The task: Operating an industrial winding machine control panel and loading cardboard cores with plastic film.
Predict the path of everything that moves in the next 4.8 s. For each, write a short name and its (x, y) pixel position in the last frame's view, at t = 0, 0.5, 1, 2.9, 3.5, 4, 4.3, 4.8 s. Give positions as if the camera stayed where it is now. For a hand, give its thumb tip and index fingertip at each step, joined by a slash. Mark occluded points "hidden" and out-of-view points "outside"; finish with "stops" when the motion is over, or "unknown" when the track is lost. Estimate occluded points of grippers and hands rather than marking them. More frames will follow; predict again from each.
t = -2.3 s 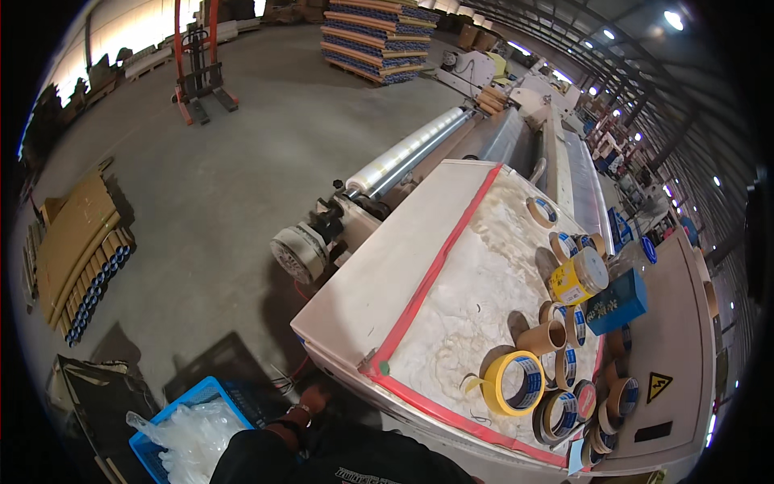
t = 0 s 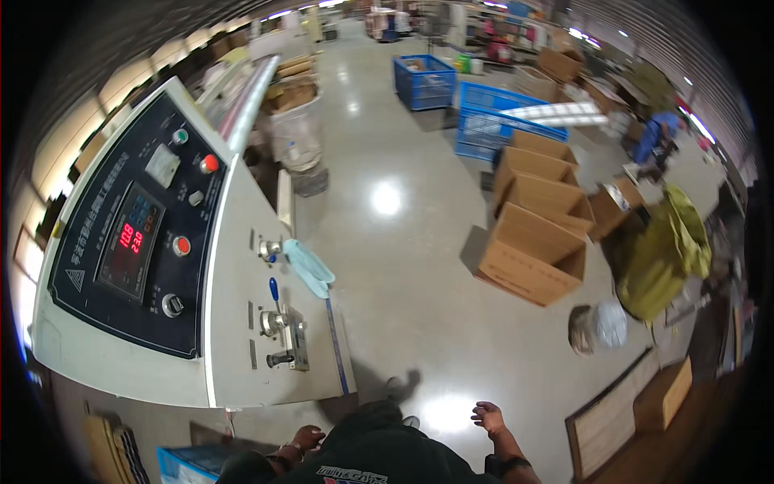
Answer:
left hand: (323, 441)/(323, 432) (372, 389)/(368, 397) (383, 327)/(376, 327) (397, 285)/(390, 291) (402, 310)/(395, 316) (384, 320)/(379, 328) (383, 315)/(374, 322) (389, 299)/(383, 308)
right hand: (475, 409)/(476, 405) (520, 369)/(519, 369) (514, 279)/(513, 282) (381, 193)/(380, 194) (370, 194)/(370, 197) (302, 62)/(287, 55) (315, 39)/(310, 25) (344, 180)/(337, 191)

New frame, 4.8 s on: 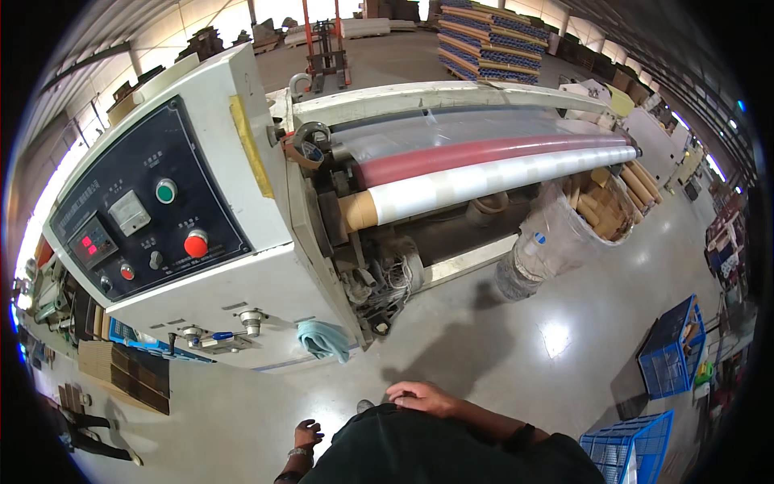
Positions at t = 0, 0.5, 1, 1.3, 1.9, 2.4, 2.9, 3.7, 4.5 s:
left hand: (320, 427)/(315, 419) (280, 402)/(259, 395) (259, 222)/(197, 204) (219, 228)/(172, 225) (220, 228)/(172, 228) (194, 293)/(155, 285) (179, 351)/(189, 346) (177, 340)/(185, 333) (174, 350)/(191, 348)
right hand: (396, 404)/(387, 393) (397, 394)/(392, 384) (429, 364)/(425, 349) (429, 369)/(423, 352) (430, 372)/(423, 356) (419, 377)/(410, 361) (373, 375)/(368, 358) (383, 375)/(380, 358) (372, 375)/(368, 358)

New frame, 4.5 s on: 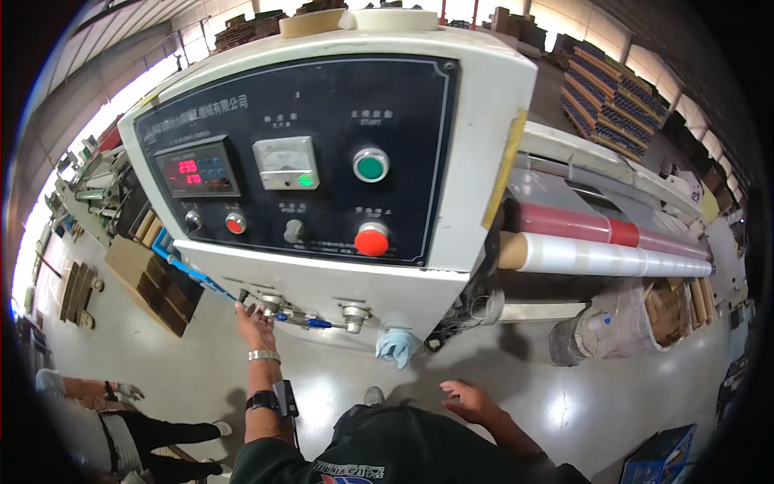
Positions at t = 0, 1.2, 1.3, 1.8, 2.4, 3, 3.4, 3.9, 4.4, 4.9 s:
black control lever: (241, 299) (250, 291) (256, 286) (271, 299) (307, 318) hidden hidden hidden hidden hidden
left hand: (235, 303)/(253, 305) (246, 292)/(255, 288) (245, 286)/(262, 292) (247, 304)/(268, 308) (224, 390)/(230, 396) (191, 288)/(195, 292) (212, 251)/(214, 255) (262, 166)/(264, 169) (290, 159)/(292, 156) (322, 127)/(323, 130)
right hand: (443, 405)/(444, 386) (443, 407)/(443, 390) (443, 412)/(441, 394) (363, 401)/(363, 384) (319, 374)/(323, 363) (289, 357)/(297, 358) (284, 320)/(287, 325) (287, 270)/(288, 276) (307, 226)/(306, 231) (305, 188)/(305, 189)

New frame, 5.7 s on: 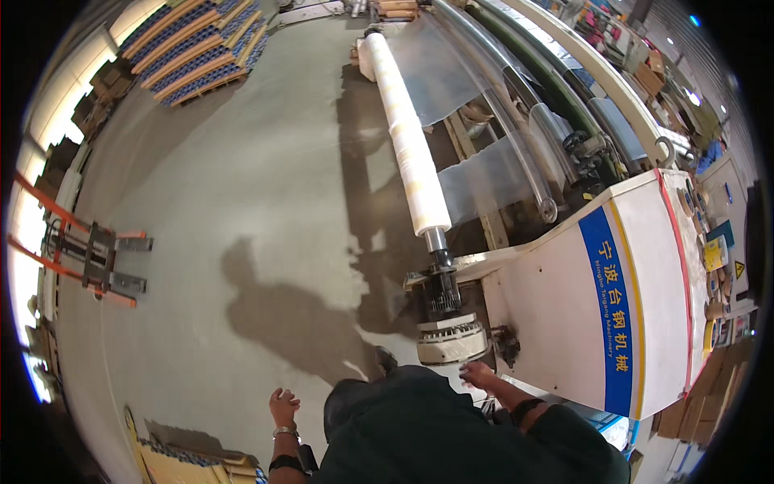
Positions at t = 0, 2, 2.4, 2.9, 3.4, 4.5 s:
white plastic film roll with yellowish bands: (406, 136) (407, 107) (409, 108) (410, 111) (413, 114) (410, 121)
left hand: (289, 391)/(283, 388) (399, 132)/(404, 123) (403, 137)/(409, 123) (402, 132)/(409, 122) (403, 138)/(405, 132) (402, 136)/(401, 134)
right hand: (460, 376)/(459, 374) (422, 196)/(428, 204) (423, 196)/(429, 205) (423, 195)/(429, 204) (423, 194)/(429, 203) (415, 194)/(419, 202)

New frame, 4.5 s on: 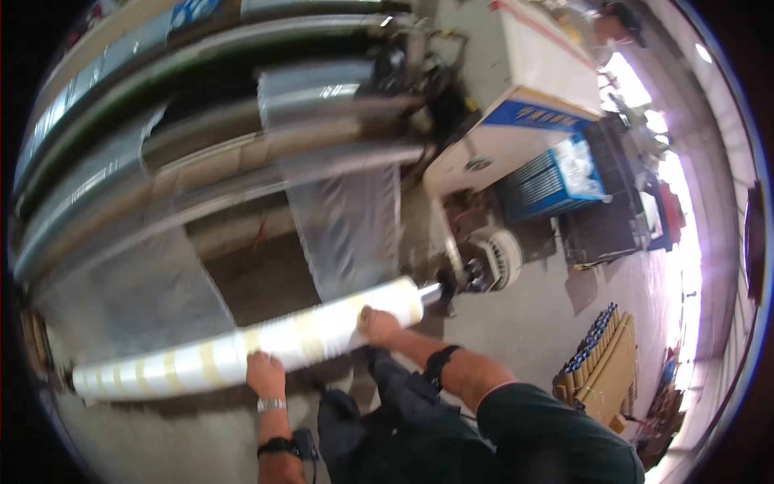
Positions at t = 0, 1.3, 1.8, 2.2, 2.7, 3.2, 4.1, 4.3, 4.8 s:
knife with yellow handle: hidden hidden (485, 100) (489, 106) (351, 315) (310, 325) (283, 346) stops
right hand: (366, 325)/(369, 317) (494, 98)/(496, 101) (488, 105)/(494, 112) (494, 122)/(498, 120) (367, 324)/(369, 317) (327, 335)/(328, 329) (299, 349)/(301, 346) stops

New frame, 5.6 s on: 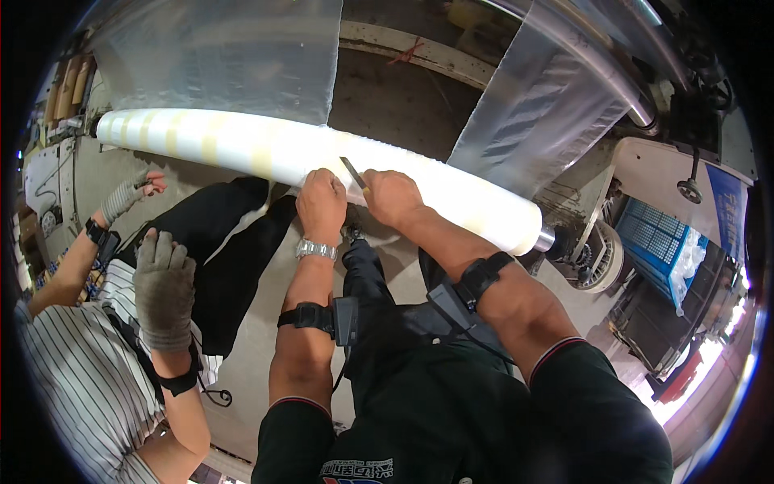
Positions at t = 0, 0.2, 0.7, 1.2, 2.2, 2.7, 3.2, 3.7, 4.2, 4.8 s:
knife with yellow handle: (357, 177) (358, 177) (354, 178) (333, 177) (328, 181) (314, 191) (400, 193) (450, 207) (528, 224) (706, 171)
torn strip of clear plastic film: hidden hidden hidden hidden (326, 196) (324, 224) (340, 213) hidden hidden hidden
left hand: (337, 180)/(330, 183) (328, 185)/(323, 190) (329, 181)/(322, 187) (329, 186)/(322, 193) (321, 189)/(314, 192) (314, 238)/(311, 242) (332, 214)/(331, 215) (301, 181)/(297, 166) (297, 236)/(299, 235) (319, 246)/(317, 242)
right hand: (372, 192)/(374, 187) (373, 194)/(378, 188) (374, 194)/(373, 190) (352, 195)/(352, 190) (347, 196)/(348, 188) (335, 204)/(334, 200) (406, 208)/(414, 206) (442, 223)/(455, 223) (515, 241)/(525, 243) (703, 189)/(699, 185)

